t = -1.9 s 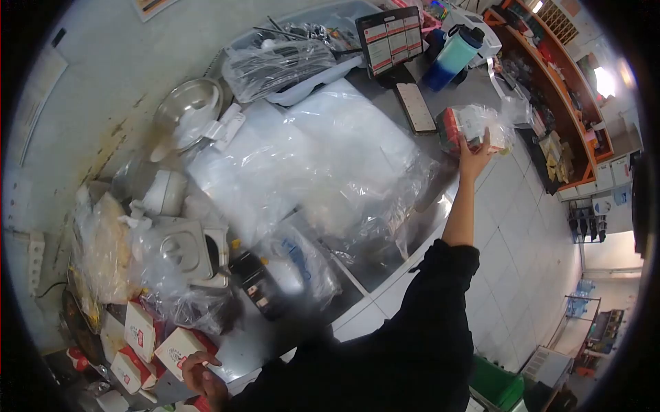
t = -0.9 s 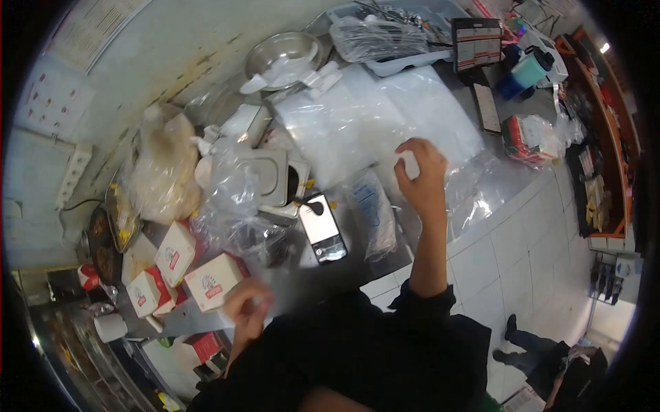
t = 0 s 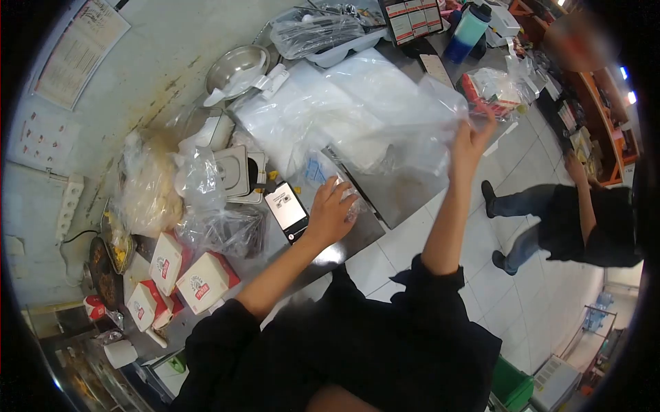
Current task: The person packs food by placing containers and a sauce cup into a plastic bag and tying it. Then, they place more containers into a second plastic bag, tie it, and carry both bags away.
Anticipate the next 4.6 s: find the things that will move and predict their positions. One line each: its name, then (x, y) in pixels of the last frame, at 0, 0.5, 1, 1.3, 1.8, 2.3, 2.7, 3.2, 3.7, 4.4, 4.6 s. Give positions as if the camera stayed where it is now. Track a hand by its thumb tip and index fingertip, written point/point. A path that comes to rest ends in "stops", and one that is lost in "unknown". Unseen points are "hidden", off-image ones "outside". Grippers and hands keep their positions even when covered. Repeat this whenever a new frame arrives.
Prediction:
pack of plastic bags with blue label: (335, 177) (332, 171) (346, 153) (352, 151) (351, 150) (351, 152) (351, 157) (345, 158) (341, 161) (386, 191) (357, 177)
clear plastic carrier bag: hidden hidden hidden hidden hidden hidden hidden (401, 137) (454, 228) (451, 291) (446, 308)
left hand: (352, 215)/(355, 198) (349, 214)/(359, 192) (364, 202)/(369, 174) (400, 163)/(396, 133) (385, 132)/(382, 122) (395, 167)/(400, 134) (397, 157)/(391, 128) (393, 155)/(385, 125) (389, 145)/(383, 124) (406, 162)/(418, 133) (392, 200)/(399, 187)
right hand: (465, 122)/(473, 109) (407, 102)/(416, 96) (400, 145)/(411, 145) (402, 139)/(406, 135) (393, 135)/(403, 124) (392, 141)/(396, 140) (398, 136)/(398, 134) (402, 154)/(410, 161) (512, 263)/(518, 273) (506, 297)/(507, 280) (497, 307)/(491, 295)

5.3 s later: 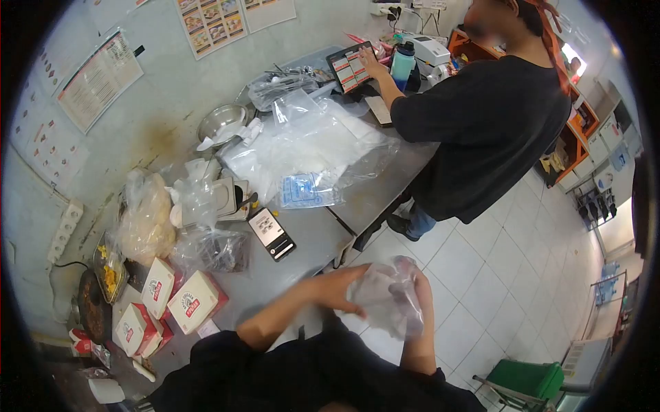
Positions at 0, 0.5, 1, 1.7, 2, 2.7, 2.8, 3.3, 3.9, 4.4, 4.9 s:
clear plastic carrier bag: (387, 297) (283, 323) (260, 358) (224, 381) (229, 404) (226, 401) (230, 396) (215, 396) (188, 352) outside (121, 312)
cream and red chicken box: (197, 302) (197, 302) (197, 302) (197, 302) (197, 302) (197, 302) (197, 302) (197, 302) (197, 302) (192, 303) (171, 310)
left hand: (364, 307)/(374, 270) (251, 311)/(272, 301) (208, 365)/(222, 341) (172, 385)/(180, 376) (187, 411)/(189, 407) outside outside/(201, 406) (198, 401)/(193, 404) (183, 377)/(166, 356) outside (105, 271)/(112, 265)
right hand: (413, 263)/(399, 256) (333, 359)/(321, 336) (308, 349)/(292, 349) (290, 373)/(287, 338) (269, 387)/(250, 370) (233, 389)/(231, 370) (227, 392)/(225, 375) (237, 391)/(238, 374) (186, 364)/(174, 343) (199, 323)/(170, 308) (174, 328)/(140, 305)

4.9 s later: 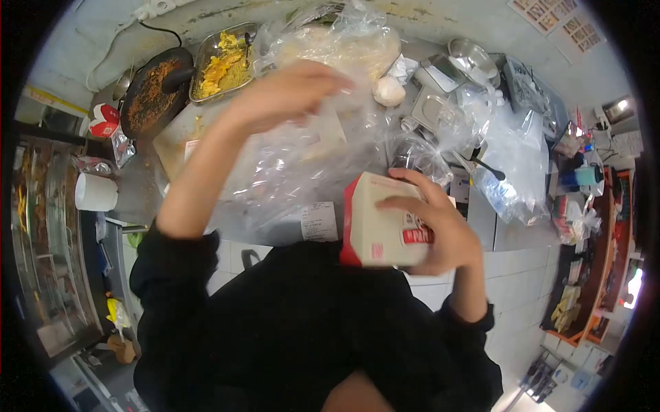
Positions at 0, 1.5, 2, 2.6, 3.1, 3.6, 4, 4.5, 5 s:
clear plastic carrier bag: (294, 165) (418, 200) (403, 206) (369, 193) (346, 195) (335, 201) (332, 206) (335, 205) (304, 199)
cream and red chicken box: (390, 220) (363, 153) (347, 183) (312, 189) (322, 195) stops
cream and red chicken box: (304, 138) (304, 138) (304, 138) (304, 138) (304, 138) (294, 141) (294, 146) (305, 113) (302, 209)
left hand: (337, 92)/(343, 90) (331, 197)/(338, 192) (312, 174)/(322, 163) (286, 190)/(305, 182) (268, 221)/(266, 200) (282, 241)/(300, 229) (268, 255)/(287, 234) (263, 237)/(274, 207) (251, 225)/(252, 165)
right hand: (403, 258)/(382, 200) (357, 166)/(398, 120) (353, 180)/(391, 147) (309, 204)/(327, 168) (357, 212)/(350, 201) (298, 170)/(270, 136) (302, 171)/(271, 142) (319, 136)/(291, 98) (334, 235)/(300, 176)

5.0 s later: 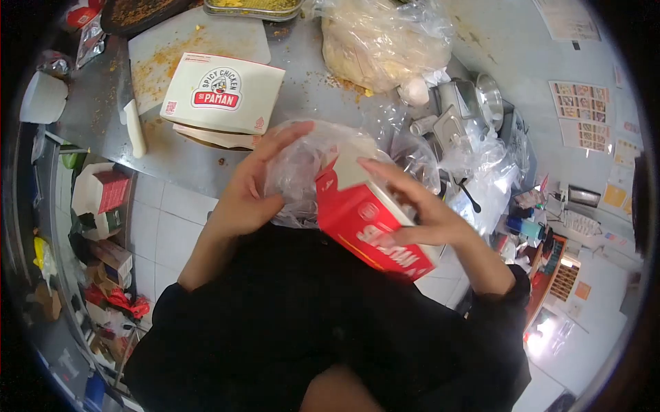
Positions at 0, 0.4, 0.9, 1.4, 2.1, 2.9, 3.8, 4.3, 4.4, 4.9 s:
clear plastic carrier bag: (315, 173) (339, 181) (314, 187) (288, 181) (323, 187) (277, 184) (306, 192) (317, 192) (318, 193) (340, 181)
cream and red chicken box: (373, 214) (318, 164) (285, 163) (285, 163) (285, 163) hidden hidden hidden hidden hidden
cream and red chicken box: (223, 94) (223, 94) (223, 94) (211, 89) (360, 228) (298, 163) stops
cream and red chicken box: (217, 137) (217, 137) (217, 137) (217, 137) (217, 137) (213, 115) (400, 228) (370, 210) (363, 196) (362, 184)
left hand: (274, 201)/(303, 126) (310, 257)/(369, 212) (218, 266)/(252, 216) (173, 95)/(163, 84) (287, 205)/(301, 174) (264, 258)/(288, 263) (386, 182)/(400, 167) (410, 178)/(408, 173) (420, 181)/(418, 176) (356, 190)/(389, 171)
right hand: (387, 244)/(363, 167) (291, 151)/(318, 116) (311, 211)/(314, 188) (208, 122)/(172, 68) (356, 234)/(352, 173) (213, 148)/(185, 102) (405, 269)/(405, 220) (362, 221)/(388, 192) (351, 204)/(377, 175) (414, 271)/(410, 226)

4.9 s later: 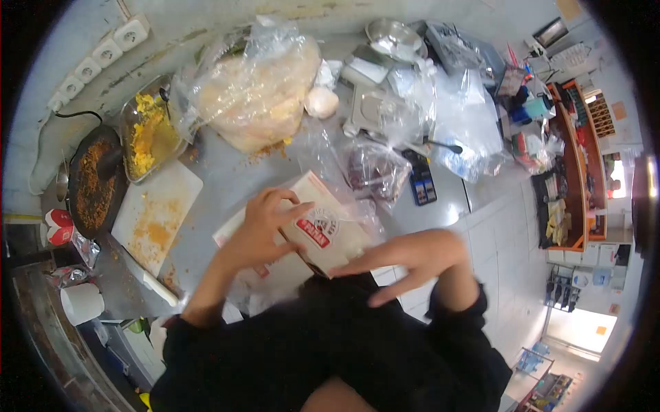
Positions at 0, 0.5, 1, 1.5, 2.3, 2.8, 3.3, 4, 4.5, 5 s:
clear plastic carrier bag: (304, 237) (308, 216) (308, 216) (308, 216) (308, 216) (308, 216) (308, 216) (286, 244) (233, 291) (220, 313)
cream and red chicken box: (322, 227) (324, 207) stops
small plastic bag of white items: hidden (387, 45) (390, 40) (388, 51) (383, 41) (386, 39) (405, 17) hidden hidden hidden
left hand: (303, 246)/(317, 212) (317, 249)/(327, 219) (323, 246)/(330, 214) (319, 247)/(328, 212) (319, 251)/(327, 215) (324, 247)/(330, 211) (321, 244)/(334, 206) (252, 297)/(230, 275) (220, 325)/(188, 285) (210, 355)/(185, 321)
right hand: (376, 291)/(341, 260) (401, 45)/(402, 42) (400, 32)/(401, 28) (393, 44)/(395, 45) (385, 51)/(379, 45) (392, 26)/(393, 24) (422, 3)/(417, 2) (301, 260)/(291, 269) (226, 289)/(211, 278) (238, 298)/(221, 296)

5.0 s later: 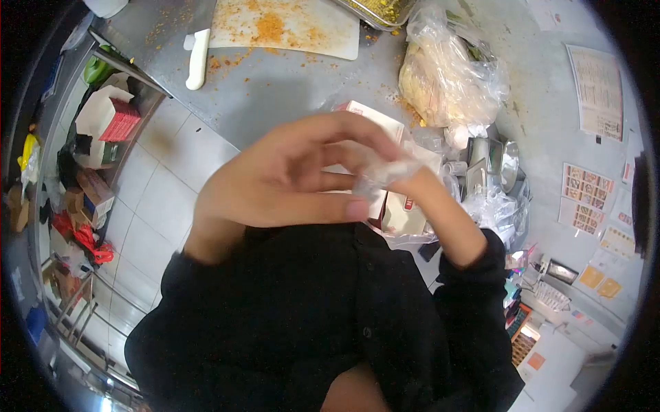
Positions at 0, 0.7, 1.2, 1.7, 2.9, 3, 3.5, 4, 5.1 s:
clear plastic carrier bag: (387, 175) (396, 188) (398, 210) (398, 210) (396, 182) (396, 181) (383, 178) (396, 179) (414, 205)
cream and red chicken box: (371, 124) (360, 160) (362, 140) (362, 140) (362, 140) (362, 140) (362, 140) (362, 140) (347, 139)
cream and red chicken box: (410, 198) (406, 188) (411, 180) stops
white paper receipt: hidden (332, 217) (343, 283) (385, 315) (405, 196) (403, 196) (405, 205) (391, 193) (387, 168)
left hand: (361, 205)/(390, 136) (352, 166)/(358, 149) (346, 184)/(326, 151) (390, 303)/(392, 292) (403, 181)/(408, 128) (403, 186)/(405, 129) (394, 194)/(400, 131) (387, 188)/(411, 148) (422, 238)/(433, 218)
right hand: (343, 172)/(321, 148) (335, 227)/(335, 214) (355, 291)/(359, 288) (390, 318)/(404, 312) (399, 195)/(411, 168) (402, 199)/(417, 170) (424, 214)/(424, 198) (404, 223)/(400, 206) (462, 284)/(457, 278)

